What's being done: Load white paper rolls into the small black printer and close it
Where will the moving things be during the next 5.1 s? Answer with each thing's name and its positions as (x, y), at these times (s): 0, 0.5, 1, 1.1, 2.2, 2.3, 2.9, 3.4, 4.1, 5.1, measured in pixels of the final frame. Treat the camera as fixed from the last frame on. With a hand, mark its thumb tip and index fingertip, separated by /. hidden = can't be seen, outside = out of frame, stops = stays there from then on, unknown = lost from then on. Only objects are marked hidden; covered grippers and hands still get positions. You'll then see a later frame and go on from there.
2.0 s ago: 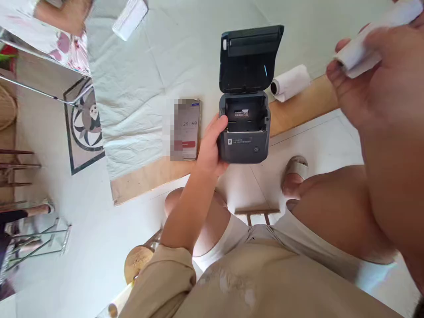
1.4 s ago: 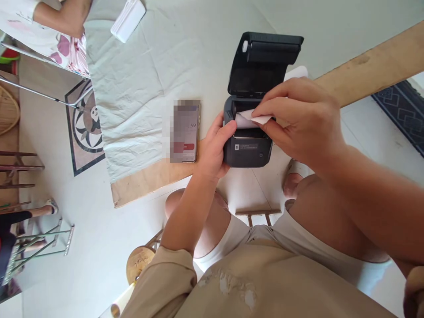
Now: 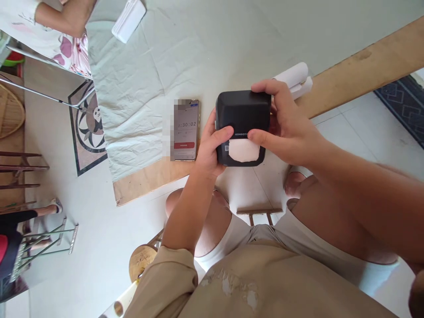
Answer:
small black printer: (242, 129) (242, 128) (251, 131) (250, 131) (245, 128) (245, 128) (247, 128) (245, 130) (248, 130) (251, 131)
white paper roll with narrow core: (243, 148) (242, 143) (252, 124) (253, 123) (387, 19) (377, 29) (349, 51) stops
thin white paper roll with wide black core: (293, 79) (293, 79) (293, 79) (293, 79) (293, 79) (293, 79) (293, 79) (302, 76) (305, 82) (252, 128)
left hand: (236, 118)/(231, 105) (219, 111)/(230, 117) (233, 112)/(242, 110) (238, 115)/(243, 108) (227, 113)/(234, 118) (229, 113)/(235, 118) (229, 113)/(237, 115) (226, 115)/(232, 121) (235, 113)/(239, 110) (247, 132)/(233, 97)
right hand: (249, 133)/(247, 93) (257, 135)/(247, 95) (285, 83)/(311, 91) (289, 83)/(317, 97) (343, 52)/(368, 22) (335, 66)/(352, 28) (300, 78)/(276, 63) (288, 87)/(292, 70) (280, 108)/(296, 82) (299, 72)/(303, 44)

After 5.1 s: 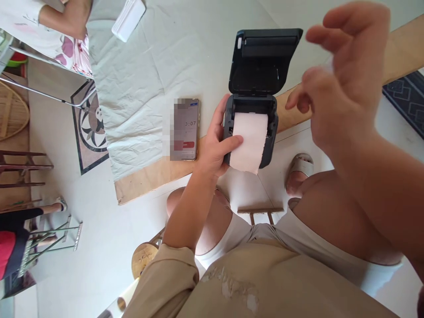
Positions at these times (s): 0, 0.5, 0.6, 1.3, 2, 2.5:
thin white paper roll with wide black core: (250, 128) (243, 151) (245, 152) (247, 150) (252, 151) (259, 119)
left hand: (246, 131)/(232, 96) (229, 116)/(230, 103) (232, 118)/(232, 107) (225, 106)/(239, 112) (230, 105)/(243, 114) (237, 107)/(251, 107)
right hand: (300, 69)/(304, 40) (251, 124)/(247, 93) (251, 129)/(247, 93) (258, 132)/(252, 99) (269, 140)/(265, 104) (292, 85)/(292, 85)

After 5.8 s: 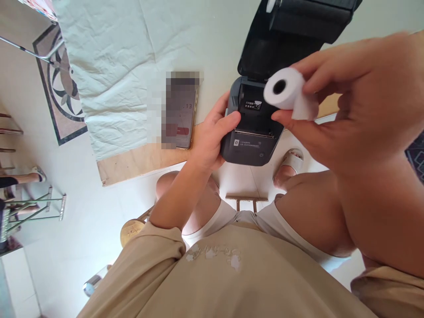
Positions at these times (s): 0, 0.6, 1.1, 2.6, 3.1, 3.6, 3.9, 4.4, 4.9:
small black printer: (254, 124) (251, 125) (255, 126) (255, 127) (253, 126) (281, 117) (278, 116) (250, 127) (252, 126)
white paper roll with narrow core: (289, 91) (252, 116) (259, 112) (253, 136) (250, 156) (273, 156) (269, 155) (245, 156) (253, 120)
left hand: (240, 103)/(247, 91) (231, 102)/(243, 104) (250, 123)/(242, 88) (243, 143)/(243, 94) (223, 159)/(230, 93) (159, 99)/(171, 105) (151, 97)/(168, 92) (206, 98)/(238, 112) (222, 95)/(239, 111)
right hand: (277, 94)/(284, 95) (270, 115)/(268, 127) (304, 94)/(293, 87) (331, 83)/(313, 30) (247, 138)/(260, 88) (273, 124)/(296, 62) (271, 122)/(293, 60) (244, 142)/(261, 79) (312, 89)/(316, 100)

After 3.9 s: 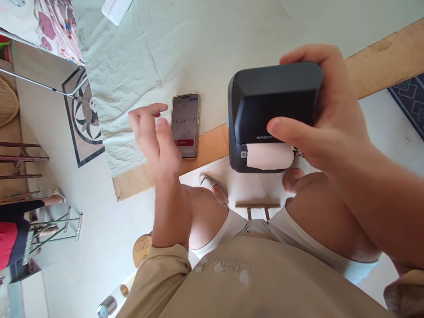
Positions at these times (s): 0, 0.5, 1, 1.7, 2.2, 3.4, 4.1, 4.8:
small black printer: (272, 119) (249, 132) (251, 131) (253, 135) (239, 126) (245, 127) (246, 131) (249, 131)
white paper roll with narrow core: (270, 155) (247, 160) (252, 125) (259, 129) hidden hidden (335, 60) (335, 60)
thin white paper roll with wide black core: hidden hidden hidden hidden (284, 96) (313, 73) (255, 107) (251, 129)
left hand: (160, 116)/(174, 110) (207, 111)/(237, 120) (220, 107)/(238, 119) (245, 120)/(247, 116) (208, 109)/(236, 116) (223, 112)/(234, 119) (238, 115)/(239, 112) (249, 128)/(234, 100)
right hand: (266, 125)/(278, 71) (245, 146)/(253, 90) (296, 93)/(304, 101) (266, 138)/(268, 125) unknown

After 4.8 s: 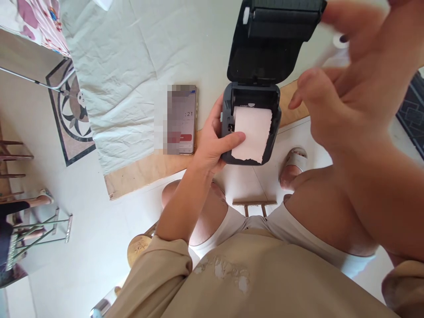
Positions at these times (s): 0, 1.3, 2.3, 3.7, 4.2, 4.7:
small black printer: (250, 125) (245, 126) (254, 132) (241, 123) (242, 123) (250, 124)
white paper roll with narrow core: (338, 50) (338, 50) (338, 50) (338, 50) (333, 52) (294, 70)
thin white paper roll with wide black core: (252, 122) (241, 147) (260, 124) (286, 94) stops
left hand: (251, 119)/(234, 92) (219, 106)/(223, 120) (246, 116)/(249, 104) (218, 107)/(231, 110) (216, 102)/(232, 110) (235, 107)/(242, 105)

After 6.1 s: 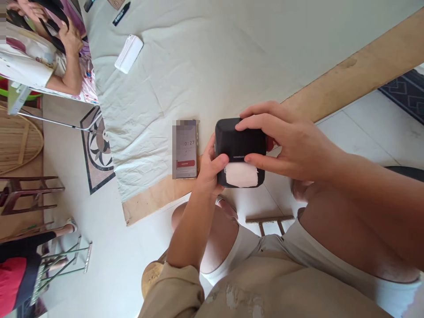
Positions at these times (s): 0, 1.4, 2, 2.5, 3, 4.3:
white paper roll with narrow core: (241, 174) (242, 144) (248, 148) (355, 58) (304, 80) hidden
thin white paper roll with wide black core: (275, 117) (275, 117) (275, 117) (275, 117) (275, 117) (314, 66)
left hand: (223, 149)/(229, 141) (223, 140)/(232, 139) (234, 142)/(239, 133) (219, 138)/(231, 137) (219, 138)/(230, 137) (215, 135)/(228, 138)
right hand: (248, 154)/(236, 133) (270, 121)/(282, 124) (254, 145)/(257, 145) (309, 71)/(301, 45) (298, 91)/(298, 65) (301, 94)/(312, 64)

